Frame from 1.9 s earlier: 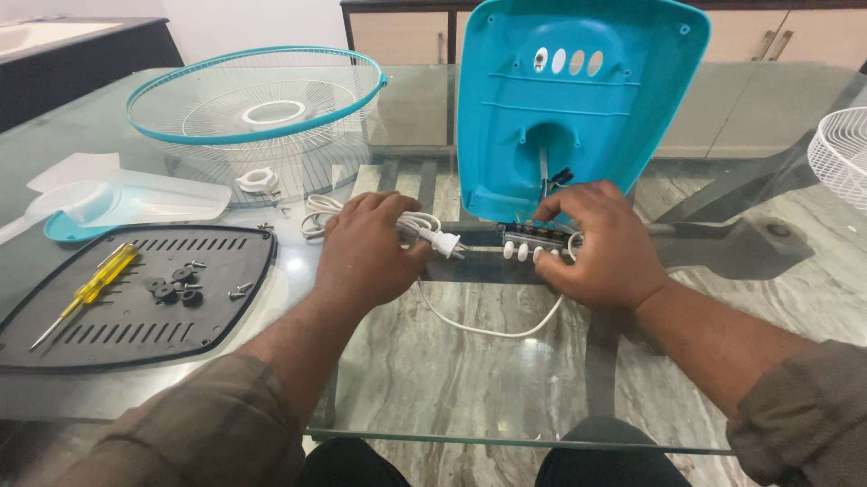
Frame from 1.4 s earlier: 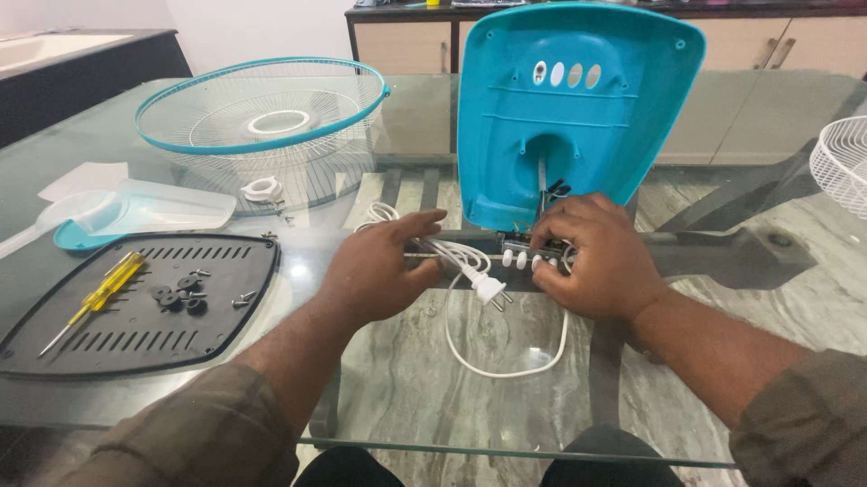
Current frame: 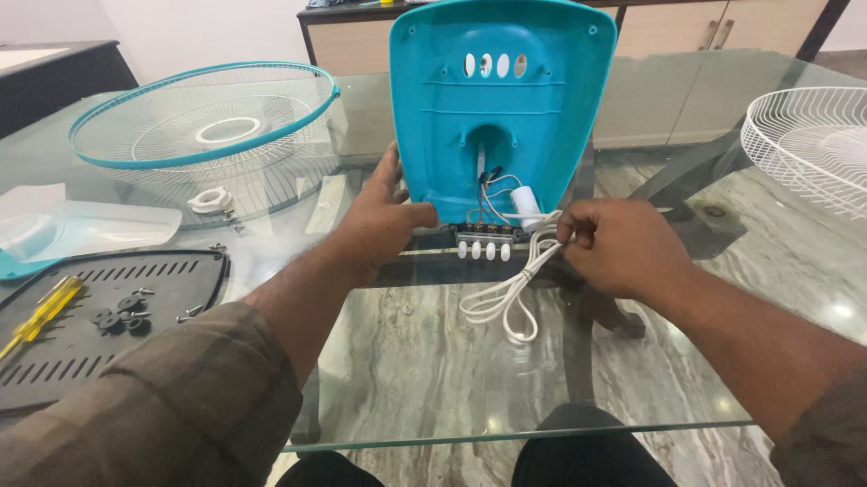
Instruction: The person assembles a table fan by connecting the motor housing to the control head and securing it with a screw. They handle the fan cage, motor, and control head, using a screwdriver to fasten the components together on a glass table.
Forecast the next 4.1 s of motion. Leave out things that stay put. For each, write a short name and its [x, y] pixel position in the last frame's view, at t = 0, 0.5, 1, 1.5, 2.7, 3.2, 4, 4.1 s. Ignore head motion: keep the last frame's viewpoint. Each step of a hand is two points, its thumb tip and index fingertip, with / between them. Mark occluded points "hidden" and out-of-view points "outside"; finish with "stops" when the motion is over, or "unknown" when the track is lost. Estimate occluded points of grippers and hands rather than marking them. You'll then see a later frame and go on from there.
teal table fan body with white motor: [496, 119] [497, 122] [501, 125] [544, 124] [531, 143] [541, 142] [582, 149] [578, 152]
white power cord with plug: [515, 284] [585, 263] [570, 265] [602, 254] [675, 238] stops
left hand: [433, 222]/[402, 143] [436, 227]/[423, 148] [448, 234]/[417, 163] [531, 259]/[474, 180] [309, 214]/[291, 184] [320, 218]/[304, 199] [331, 225]/[308, 193] [336, 226]/[306, 184]
right hand: [571, 250]/[568, 238] [605, 222]/[602, 216] [562, 206]/[563, 197] [610, 190]/[603, 190] [585, 170]/[630, 137] [556, 191]/[590, 141] [662, 200]/[660, 158] [667, 200]/[665, 161]

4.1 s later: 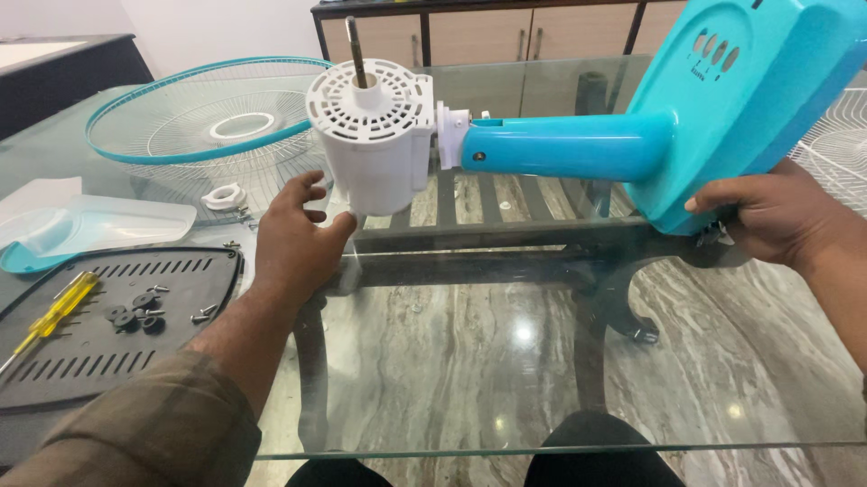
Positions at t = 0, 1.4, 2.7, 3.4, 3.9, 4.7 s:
teal table fan body with white motor: [599, 149] [573, 145] [577, 159] [579, 156] [568, 145] [564, 147]
left hand: [349, 221]/[319, 178] [393, 229]/[346, 179] [380, 238]/[353, 163] [411, 261]/[381, 153] [386, 225]/[356, 161] [345, 164]/[368, 171]
right hand: [693, 200]/[691, 159] [567, 193]/[604, 94] [571, 186]/[566, 152] [543, 200]/[548, 142] [539, 184]/[528, 133] [516, 188]/[525, 120]

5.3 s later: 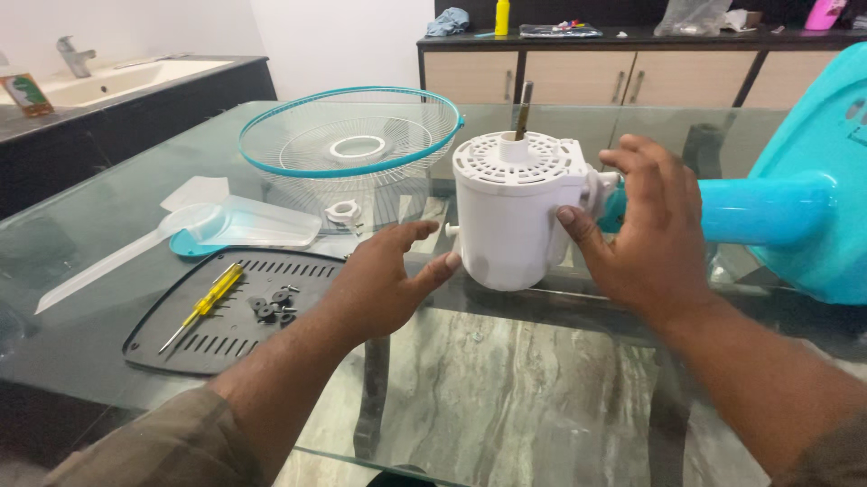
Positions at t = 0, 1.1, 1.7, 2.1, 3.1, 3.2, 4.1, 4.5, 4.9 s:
left hand: [451, 258]/[429, 231] [268, 280]/[267, 274] [347, 252]/[336, 252] [355, 254]/[328, 243] [514, 321]/[503, 324] [550, 322]/[536, 324] [647, 341]/[627, 301] [617, 352]/[589, 289] [612, 351]/[578, 295]
right hand: [557, 215]/[608, 159] [377, 289]/[395, 272] [386, 289]/[396, 270] [392, 287]/[402, 269] [514, 342]/[517, 299] [550, 343]/[561, 294] [663, 335]/[674, 304] [653, 338]/[663, 300] [642, 336]/[663, 277]

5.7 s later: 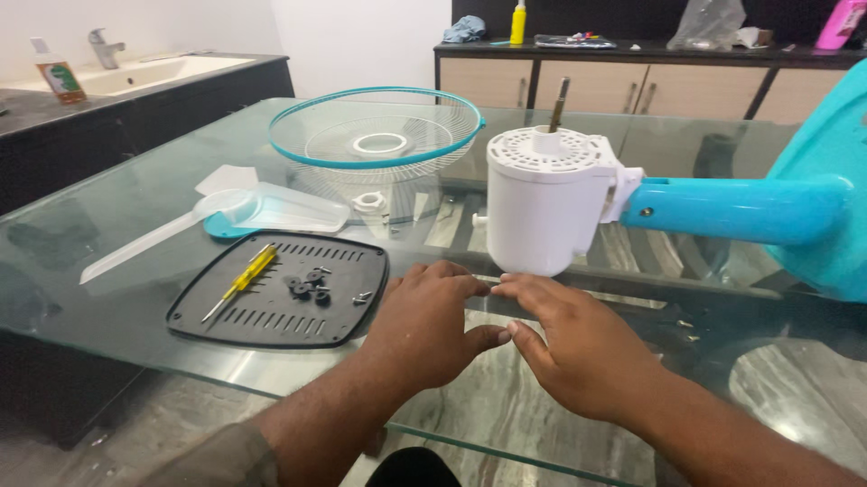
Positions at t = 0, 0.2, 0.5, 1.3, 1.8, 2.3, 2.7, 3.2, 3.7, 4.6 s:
small metal screw: hidden hidden hidden hidden hidden [499, 246] [604, 281] [696, 333] hidden hidden
left hand: [504, 341]/[486, 291] [456, 329]/[435, 283] [426, 297]/[406, 254] [389, 205]/[381, 204] [424, 200]/[418, 206] [506, 252]/[509, 271] [564, 291]/[546, 295] [571, 311]/[555, 314] [573, 315]/[556, 317] [575, 324]/[560, 318]
right hand: [514, 331]/[502, 292] [466, 321]/[446, 285] [434, 288]/[428, 253] [420, 262]/[445, 236] [437, 258]/[452, 220] [505, 255]/[502, 243] [615, 284]/[611, 276] [696, 337]/[701, 334] [783, 289]/[755, 294] [733, 341]/[750, 350]

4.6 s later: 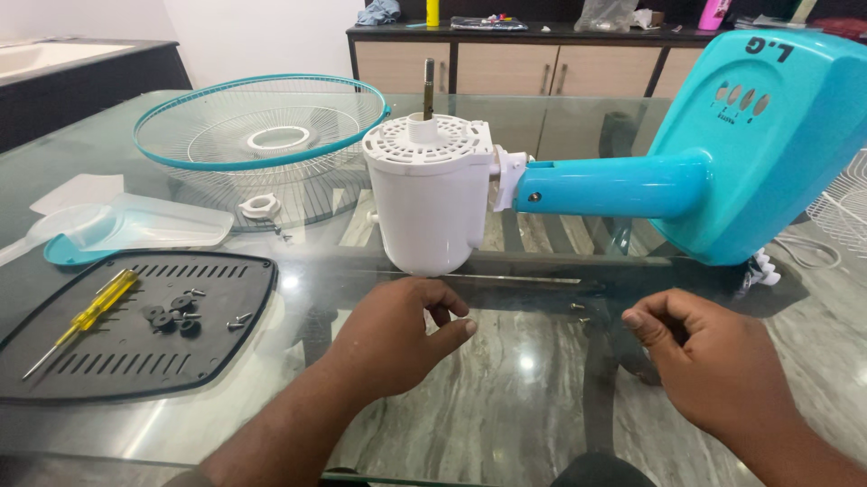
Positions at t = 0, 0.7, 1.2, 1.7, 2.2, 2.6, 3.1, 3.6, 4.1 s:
teal table fan body with white motor: [623, 187] [623, 187] [623, 187] [623, 187] [623, 187] [643, 196] [614, 194] [659, 191] [664, 188]
yellow screwdriver: [89, 315] [127, 293] [218, 249] [570, 310] [744, 312] [700, 319] [694, 302] stops
small metal screw: hidden [485, 342] [487, 334] [583, 282] hidden hidden hidden hidden hidden
left hand: [471, 328]/[458, 322] [130, 309]/[107, 304] [206, 275]/[203, 266] [552, 335]/[544, 314] [431, 103]/[417, 100] [445, 103]/[455, 111] [438, 111]/[440, 131] [466, 118]/[467, 132] [477, 114]/[488, 131]
right hand: [624, 322]/[641, 328] [489, 343]/[488, 337] [496, 339]/[488, 331] [600, 286]/[579, 288] [713, 298]/[727, 298] [695, 308]/[705, 300] [651, 178]/[655, 185] [508, 205]/[522, 152] [512, 233]/[521, 194]

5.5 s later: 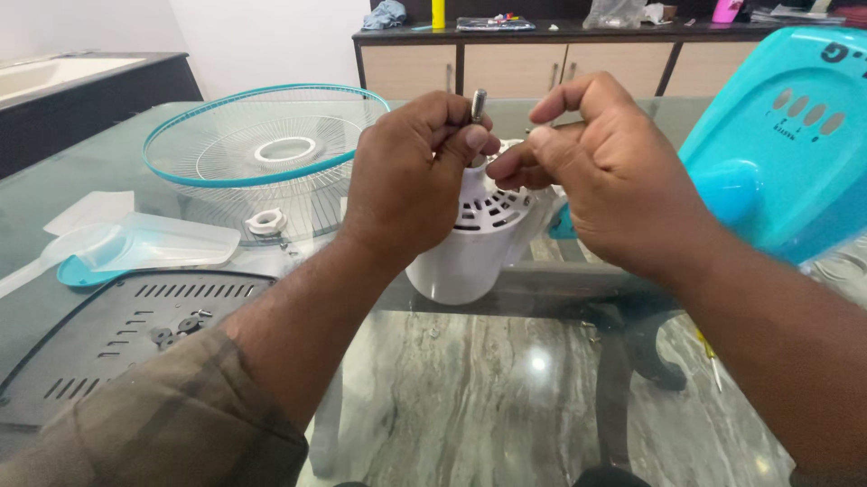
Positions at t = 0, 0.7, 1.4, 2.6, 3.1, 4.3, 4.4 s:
teal table fan body with white motor: [698, 192] [660, 206] [665, 199] [669, 199] [666, 201] [683, 188] [685, 183]
small metal screw: [528, 131] [492, 195] [479, 199] [475, 192] [470, 187] hidden hidden
right hand: [541, 134]/[533, 125] [492, 199]/[505, 193] [476, 203]/[498, 199] [482, 201]/[481, 182] [477, 197]/[478, 183] [483, 192]/[480, 175] [483, 193]/[479, 176]

